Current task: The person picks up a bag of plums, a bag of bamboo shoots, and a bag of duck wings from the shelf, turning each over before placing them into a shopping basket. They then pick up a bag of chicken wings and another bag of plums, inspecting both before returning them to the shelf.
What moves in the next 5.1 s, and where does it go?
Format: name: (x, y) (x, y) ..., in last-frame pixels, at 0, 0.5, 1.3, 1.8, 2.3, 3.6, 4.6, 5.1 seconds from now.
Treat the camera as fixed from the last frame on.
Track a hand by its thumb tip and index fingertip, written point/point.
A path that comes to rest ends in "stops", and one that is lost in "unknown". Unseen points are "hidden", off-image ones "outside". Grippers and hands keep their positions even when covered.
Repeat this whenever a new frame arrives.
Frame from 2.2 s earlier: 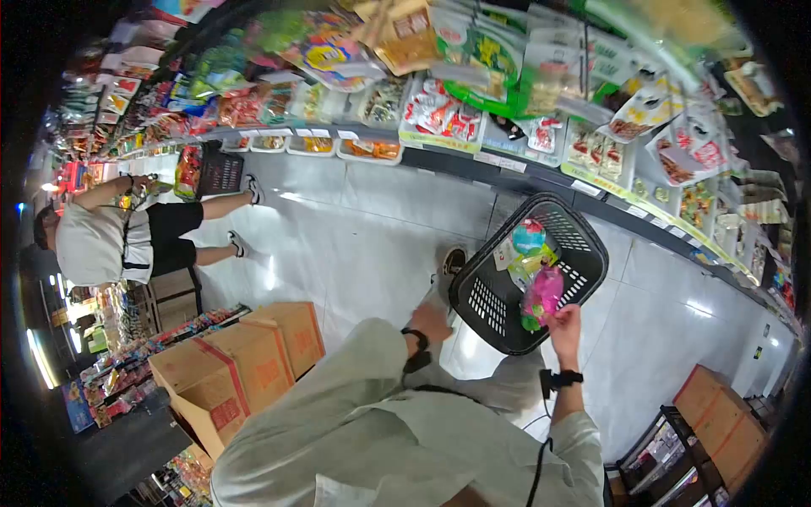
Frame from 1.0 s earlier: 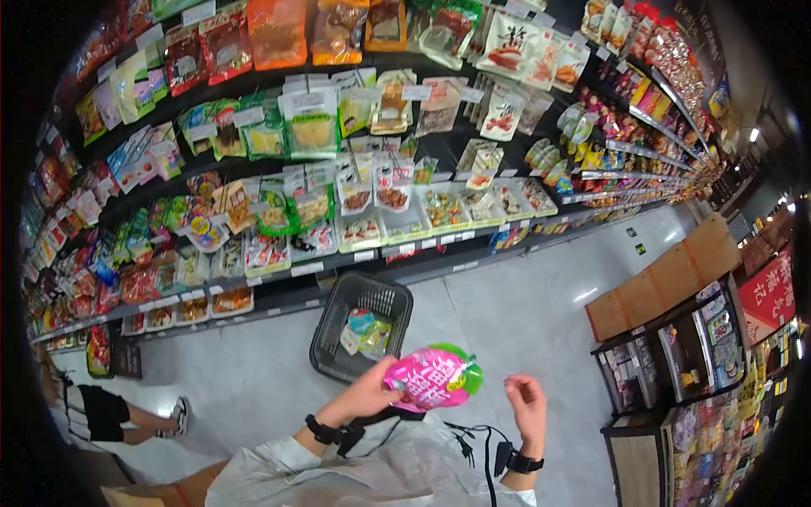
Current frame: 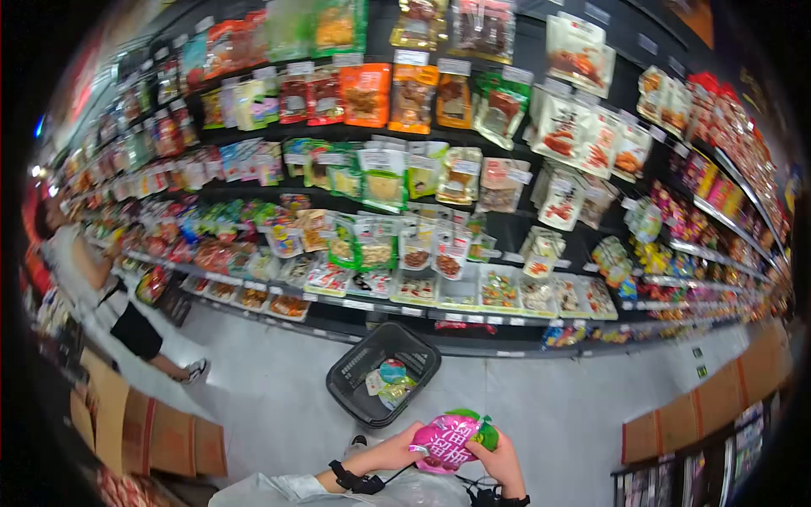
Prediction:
pink plum bag: (451, 441) (457, 435) (358, 424) (278, 375) (253, 301) (221, 248) (229, 244) (229, 240)
left hand: (425, 455)/(431, 433) (434, 454)/(434, 433) (322, 428)/(334, 412) (255, 387)/(259, 382) (231, 295)/(235, 300) (211, 239)/(215, 244) (222, 237)/(225, 242) (223, 234)/(226, 238)
right hand: (467, 443)/(472, 437) (475, 437)/(478, 427) (362, 427)/(367, 418) (276, 365)/(278, 361) (259, 287)/(263, 286) (223, 237)/(225, 239) (229, 241)/(236, 234) (229, 236)/(235, 231)

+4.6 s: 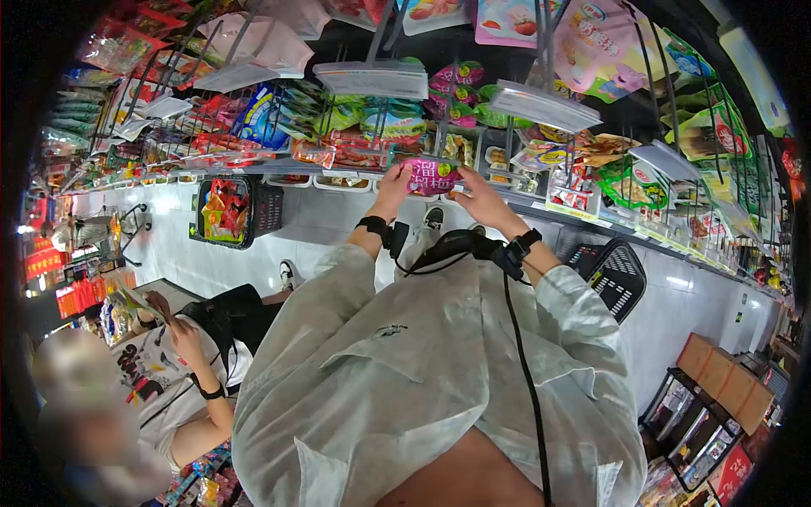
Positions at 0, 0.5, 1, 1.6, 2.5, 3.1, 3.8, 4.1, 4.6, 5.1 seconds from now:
pink plum bag: (430, 176) (434, 171) (435, 165) (443, 140) (453, 124) (453, 124) (453, 124) hidden hidden hidden
left hand: (407, 165)/(414, 169) (411, 159)/(418, 165) (414, 159)/(416, 159) (418, 130)/(421, 131) (468, 207)/(467, 209) (570, 302)/(566, 301) (615, 318)/(613, 320) (601, 332)/(600, 331) (566, 350)/(562, 350) (564, 326)/(552, 321)
right hand: (456, 195)/(460, 167) (461, 192)/(464, 167) (461, 192)/(463, 165) (452, 177)/(461, 147) (583, 308)/(584, 293) (553, 428)/(554, 422) (617, 430)/(616, 425) (637, 393)/(636, 387) (634, 351)/(632, 346) (563, 276)/(564, 271)

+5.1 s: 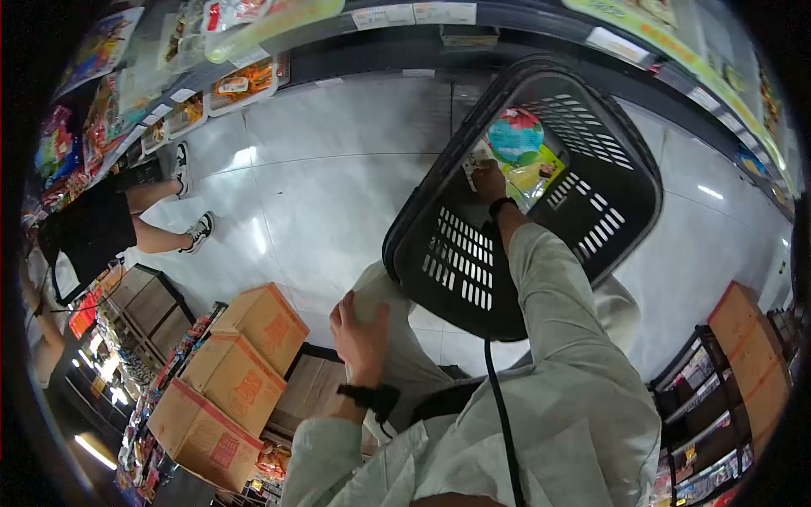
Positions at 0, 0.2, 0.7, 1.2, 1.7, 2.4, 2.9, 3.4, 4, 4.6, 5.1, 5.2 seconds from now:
cream chicken wing bag: (478, 162) (481, 166) (491, 176) hidden hidden hidden hidden hidden hidden hidden hidden hidden
left hand: (384, 309)/(352, 294) (378, 304)/(348, 291) (389, 326)/(359, 306) unknown
right hand: (470, 172)/(475, 162) (462, 151)/(474, 138) (523, 183)/(521, 181) unknown

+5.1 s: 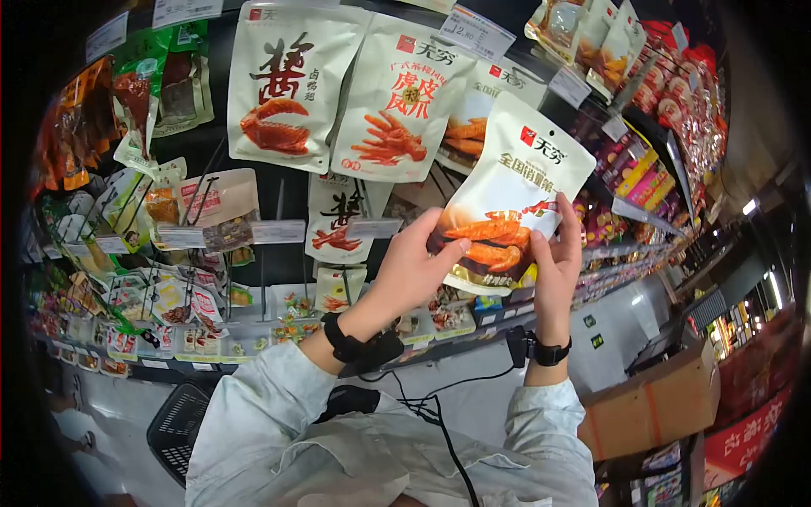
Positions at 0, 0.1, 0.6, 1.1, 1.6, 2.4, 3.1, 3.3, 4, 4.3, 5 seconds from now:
cream chicken wing bag: (513, 196) (512, 176) (523, 137) (516, 133) (499, 114) (487, 119) stops
left hand: (466, 244)/(459, 228) (475, 219)/(467, 203) (487, 177)/(477, 162) (483, 170)/(470, 157) (477, 172)/(465, 130) (452, 242)/(451, 217) (372, 382)/(377, 379) (378, 427)/(381, 424) outside outside outside
right hand: (537, 235)/(567, 195) (536, 208)/(557, 173) (537, 162)/(559, 137) (533, 153)/(555, 127) (504, 135)/(527, 112) (512, 216)/(518, 207) (471, 462)/(471, 464) (473, 467)/(472, 465) (429, 468)/(427, 469) (422, 505)/(421, 503) outside

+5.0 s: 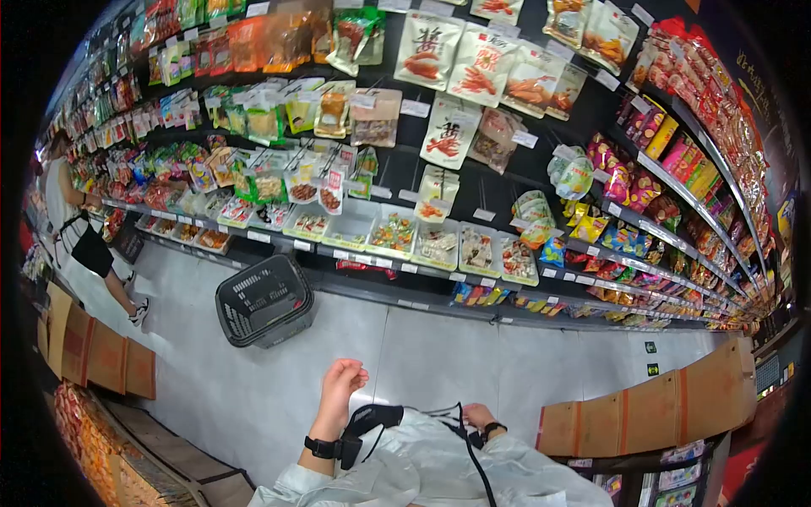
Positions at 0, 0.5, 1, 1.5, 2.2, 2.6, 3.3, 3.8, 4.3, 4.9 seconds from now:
left hand: (357, 366)/(360, 366) (442, 368)/(444, 369) (481, 321)/(485, 323) (477, 261)/(481, 264) (531, 120)/(525, 109) (527, 108)/(522, 103) (521, 107)/(518, 104) (519, 120)/(517, 118) (447, 204)/(447, 203) (365, 355)/(365, 353)
right hand: (461, 413)/(459, 417) (488, 452)/(490, 455) (495, 422)/(498, 422) (502, 375)/(502, 377) (511, 305)/(510, 309) (508, 315)/(507, 321) (511, 304)/(512, 310) (512, 310)/(514, 311) (509, 296)/(509, 300) (453, 292)/(455, 295)

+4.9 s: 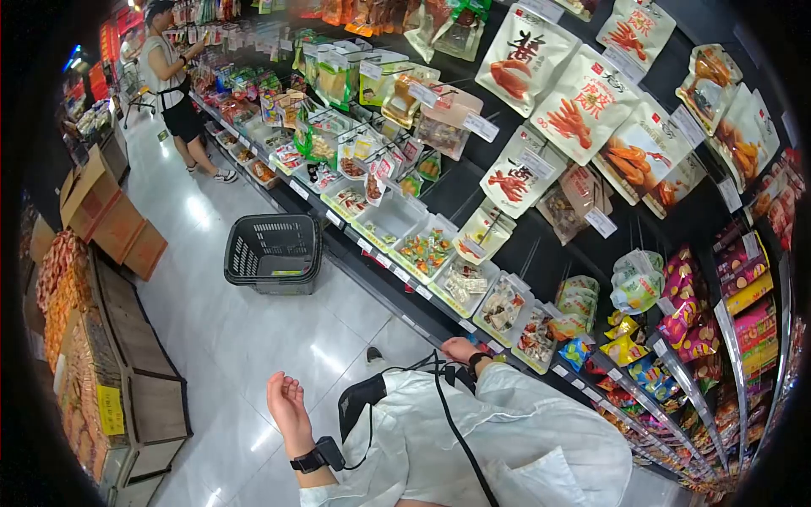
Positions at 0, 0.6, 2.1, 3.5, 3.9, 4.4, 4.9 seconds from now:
teal plum bag: hidden (304, 273) (304, 273) (309, 286) (303, 284) (279, 221) (223, 183)
yellow-green bamboo shoot bag: (286, 273) (286, 273) (286, 273) (283, 279) (284, 277) (254, 220) (211, 165)
left hand: (278, 376)/(281, 373) (268, 256)/(272, 256) (200, 204)/(204, 205) (272, 276)/(272, 276) (280, 274)/(277, 278) (251, 215)/(251, 218) (210, 158)/(219, 150)
right hand: (441, 347)/(442, 350) (405, 298)/(407, 305) (332, 279)/(332, 279) (300, 286)/(305, 290) (300, 281)/(303, 285) (274, 212)/(279, 216) (218, 165)/(223, 166)

